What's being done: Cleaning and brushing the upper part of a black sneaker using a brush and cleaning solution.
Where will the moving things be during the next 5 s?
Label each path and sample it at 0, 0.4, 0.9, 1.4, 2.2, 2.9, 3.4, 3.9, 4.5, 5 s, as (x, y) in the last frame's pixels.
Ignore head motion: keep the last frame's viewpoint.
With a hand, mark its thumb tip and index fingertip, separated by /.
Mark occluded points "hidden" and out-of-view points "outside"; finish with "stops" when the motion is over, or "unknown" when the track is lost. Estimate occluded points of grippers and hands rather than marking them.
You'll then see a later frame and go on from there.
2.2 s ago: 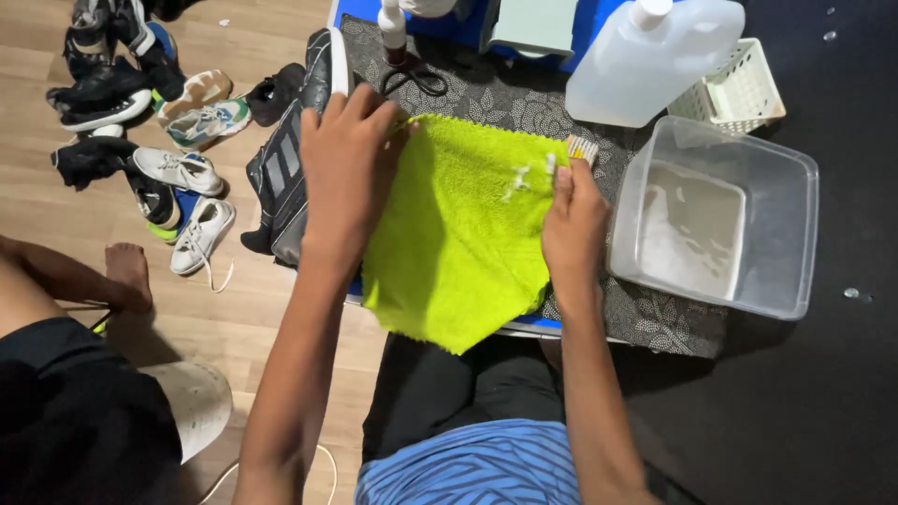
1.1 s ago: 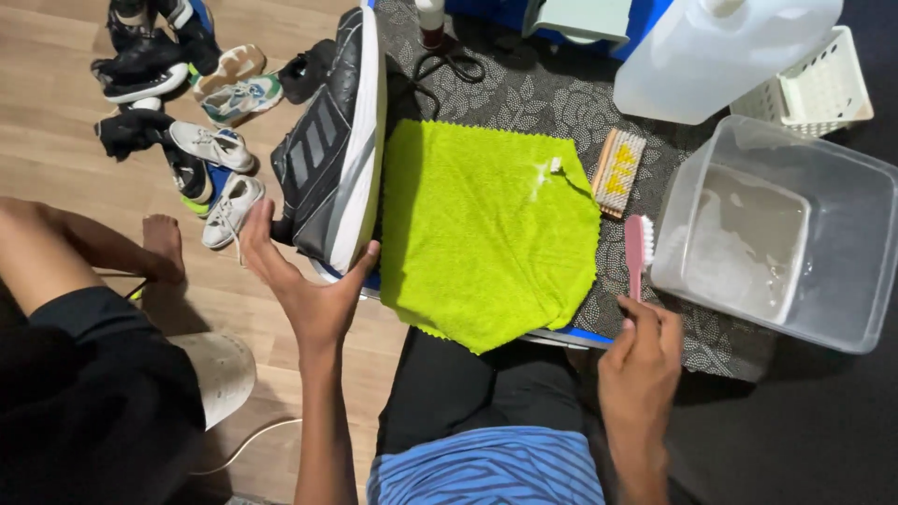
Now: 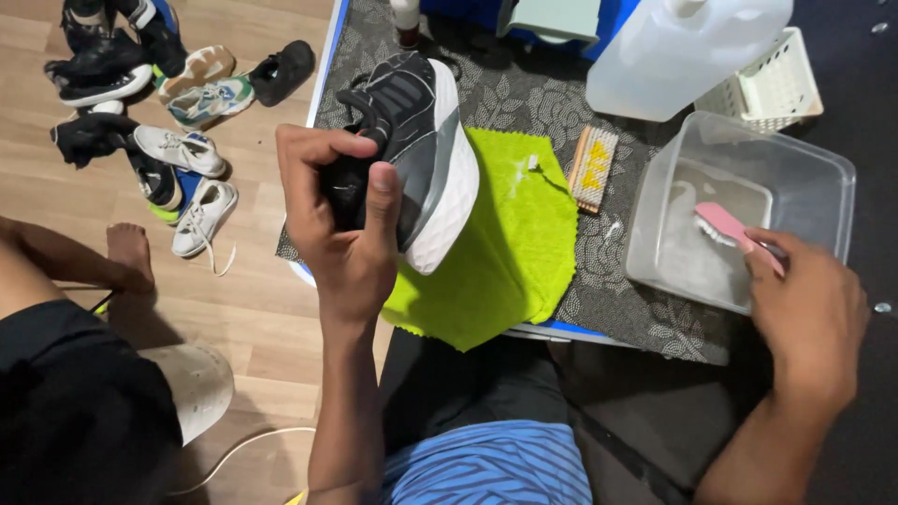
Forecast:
black sneaker with grey stripes and white sole: (407, 157) (414, 160) (450, 195) (453, 180) (454, 192) (451, 197) (439, 199) (450, 194) stops
pink brush with white bristles: (737, 236) (771, 273) (782, 269) (520, 307) (472, 322) (518, 290) (519, 267) (511, 295) (489, 304) (514, 291)
left hand: (378, 159)/(367, 155) (349, 153)/(364, 150) (361, 235)/(372, 225) (386, 204)/(387, 195) (399, 206)/(398, 190) (394, 211)/(401, 198) (376, 215)/(380, 210) (396, 216)/(402, 212) (376, 209)/(424, 190) (365, 209)/(405, 197)
right hand: (753, 250)/(749, 236) (784, 296)/(795, 269) (795, 316)/(799, 279) (544, 331)/(545, 295) (501, 349)/(506, 321) (542, 315)/(545, 287) (538, 293)/(543, 263) (539, 323)/(544, 297) (519, 328)/(523, 304) (533, 317)/(540, 287)

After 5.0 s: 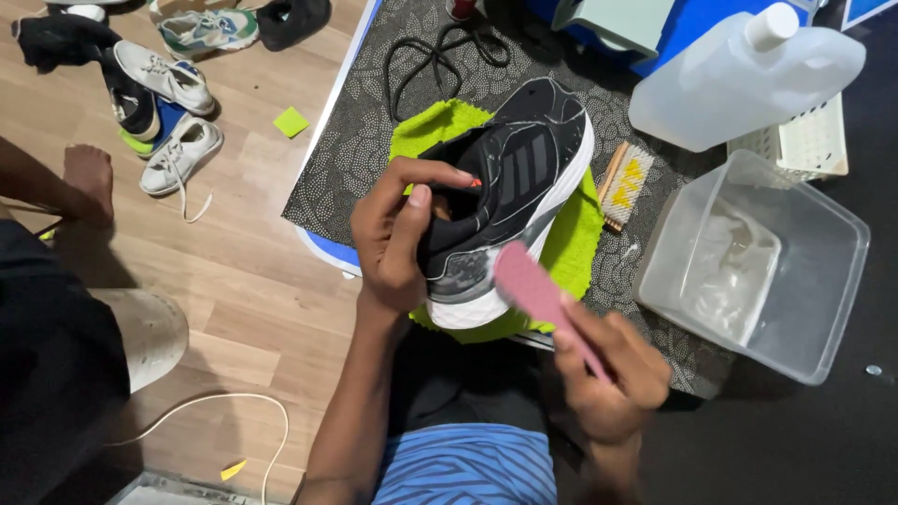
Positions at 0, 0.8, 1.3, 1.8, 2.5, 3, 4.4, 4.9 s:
black sneaker with grey stripes and white sole: (512, 189) (463, 175) (421, 175) (421, 175) (461, 182) (453, 178) (475, 177) (484, 201)
pink brush with white bristles: (544, 302) (505, 256) (522, 242) (515, 251) (529, 248) (536, 244) (540, 249) (560, 264)
left hand: (421, 191)/(461, 185) (347, 175)/(357, 172) unknown
right hand: (561, 332)/(572, 303) (517, 285)/(514, 260) (533, 264)/(536, 239) (527, 271)/(526, 252) (530, 292)/(537, 272) (530, 275)/(539, 250) (544, 286)/(550, 263) (588, 281)/(579, 247)

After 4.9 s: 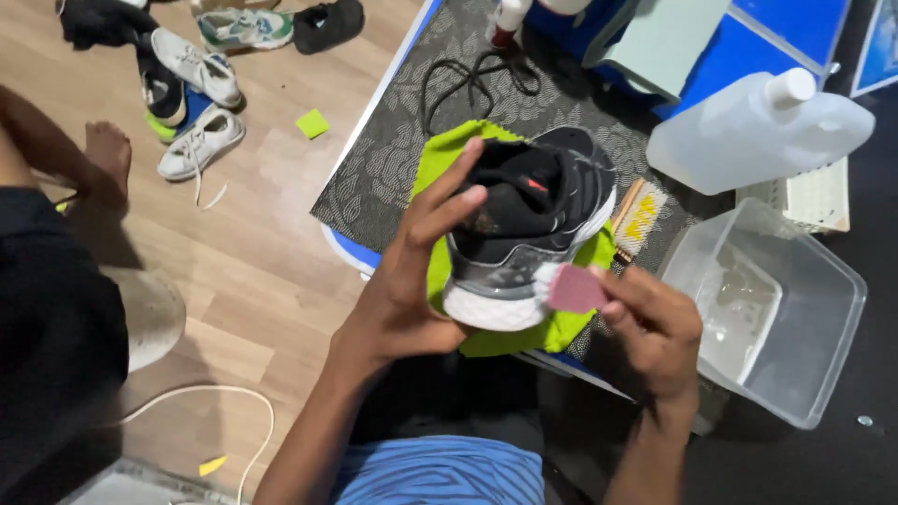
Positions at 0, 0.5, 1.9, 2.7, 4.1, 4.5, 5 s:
black sneaker with grey stripes and white sole: (526, 222) (520, 255) (500, 241) (507, 246) (489, 255) (493, 255) (488, 234)
pink brush with white bristles: (578, 289) (596, 331) (561, 292) (547, 299) (555, 303) (558, 294) (549, 283)
left hand: (494, 300)/(478, 199) (527, 330)/(538, 249) (500, 334)/(471, 166) (508, 313)/(499, 247) (491, 321)/(495, 250) (490, 310)/(491, 250) (477, 309)/(379, 161)
right hand: (604, 308)/(597, 274) (646, 279)/(668, 317) (586, 260)/(560, 254) (587, 270)/(571, 276) (591, 277)/(583, 287) (596, 280)/(588, 291) (590, 254)/(572, 282)

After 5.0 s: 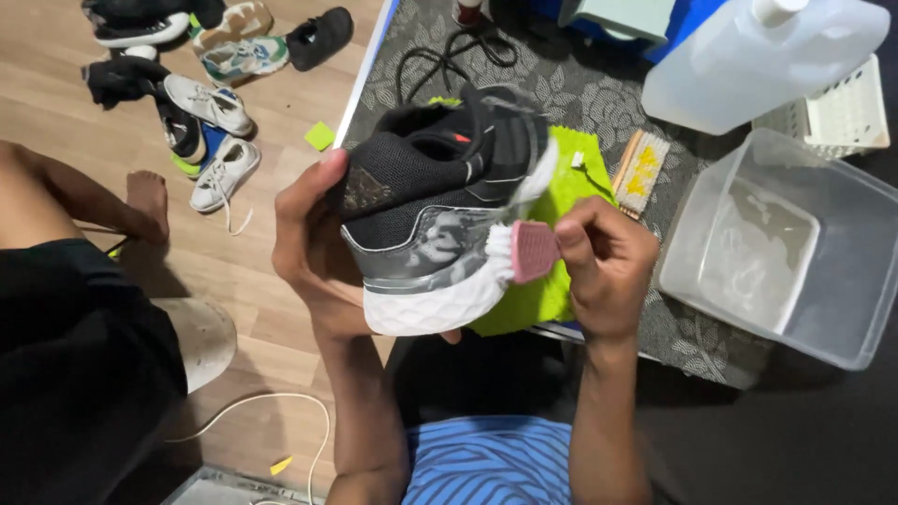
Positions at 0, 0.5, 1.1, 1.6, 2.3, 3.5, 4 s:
lime green cloth: (550, 210) (550, 210) (550, 210) (550, 210) (550, 210) (550, 210) (517, 227)
black sneaker with grey stripes and white sole: (442, 210) (419, 189) (427, 188) (424, 186) (432, 186) (416, 187) (402, 178)
pink brush with white bristles: (530, 251) (488, 204) (439, 252) (479, 225) (485, 246) (638, 283) (638, 283)
left hand: (446, 286)/(327, 158) (241, 226)/(319, 119) (293, 228)/(347, 142) (270, 207)/(335, 136) (287, 206)/(326, 137) (290, 230)/(301, 155) (273, 250)/(286, 172)
right hand: (563, 214)/(556, 247) (522, 174)/(532, 224) (475, 216)/(501, 254) (503, 210)/(512, 232) (522, 244)/(522, 289) (608, 339)/(679, 314) (553, 179)/(601, 130)

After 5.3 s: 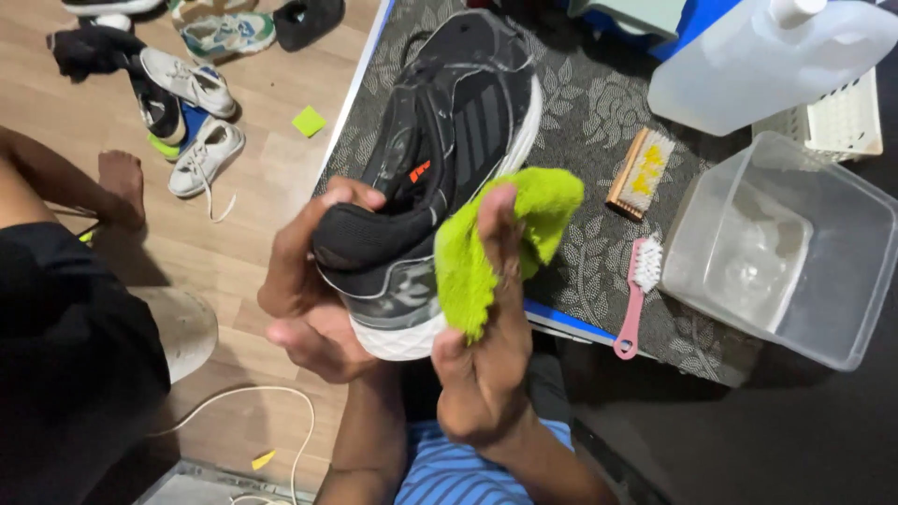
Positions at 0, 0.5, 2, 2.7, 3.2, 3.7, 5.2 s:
lime green cloth: (491, 238) (495, 332) (656, 324) (542, 213) (549, 226) stops
black sneaker with grey stripes and white sole: (428, 189) (417, 172) (410, 121) (410, 121) (375, 136) (488, 115) (562, 132)
pink brush with white bristles: (638, 292) (638, 292) (638, 292) (638, 289) (638, 288) (713, 349) (770, 278)
left hand: (274, 328)/(340, 204) (258, 320)/(326, 142) (537, 298)/(522, 293) (509, 130)/(488, 102) (375, 199)/(355, 193) (429, 166)/(398, 86) (534, 139)/(524, 86)
right hand: (451, 333)/(491, 213) outside/(486, 428) (740, 311)/(703, 294) (591, 162)/(611, 133) (626, 337)/(646, 312) (723, 393)/(705, 378) (801, 308)/(794, 287)

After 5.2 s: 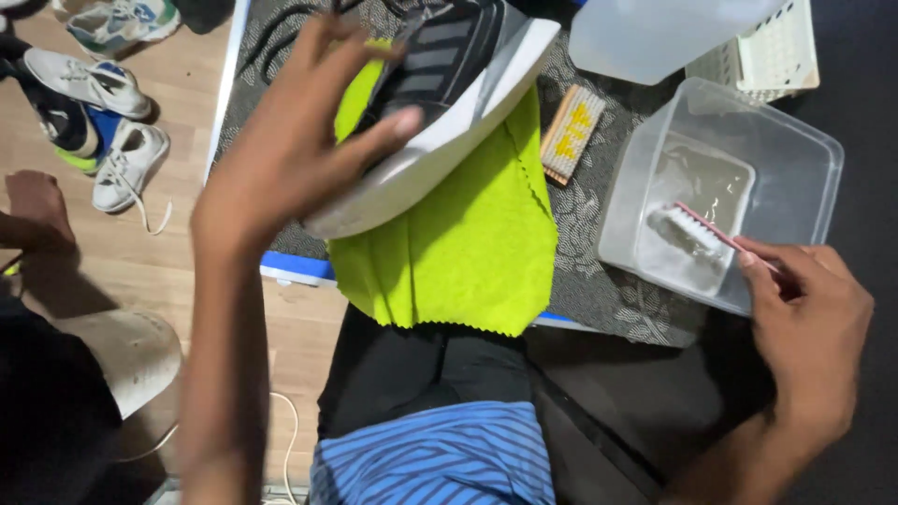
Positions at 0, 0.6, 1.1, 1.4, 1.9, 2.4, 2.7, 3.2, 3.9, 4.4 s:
black sneaker with grey stripes and white sole: (435, 112) (427, 121) (414, 126) (428, 154) (384, 129) (390, 151) (378, 152) (405, 142) (415, 142) (412, 133)
pink brush with white bristles: (713, 236) (742, 247) (768, 263) (729, 262) (676, 272) (510, 306) (488, 312) (482, 317) (498, 293) (512, 284)
left hand: (417, 121)/(404, 56) (382, 223)/(352, 169) (345, 250)/(377, 231) (395, 248)/(389, 189) (382, 218)/(380, 179) (416, 241)/(429, 201) (415, 245)/(428, 205) (419, 239)/(425, 204) (419, 249)/(422, 218) (413, 233)/(414, 207)
right hand: (749, 261)/(741, 240) (760, 269)/(776, 235) (765, 287)/(785, 269) (749, 293)/(767, 267) (700, 311)/(709, 284) (521, 357)/(542, 326) (503, 355)/(525, 329) (503, 353)/(514, 326) (510, 326)/(518, 301) (514, 324)/(527, 302)

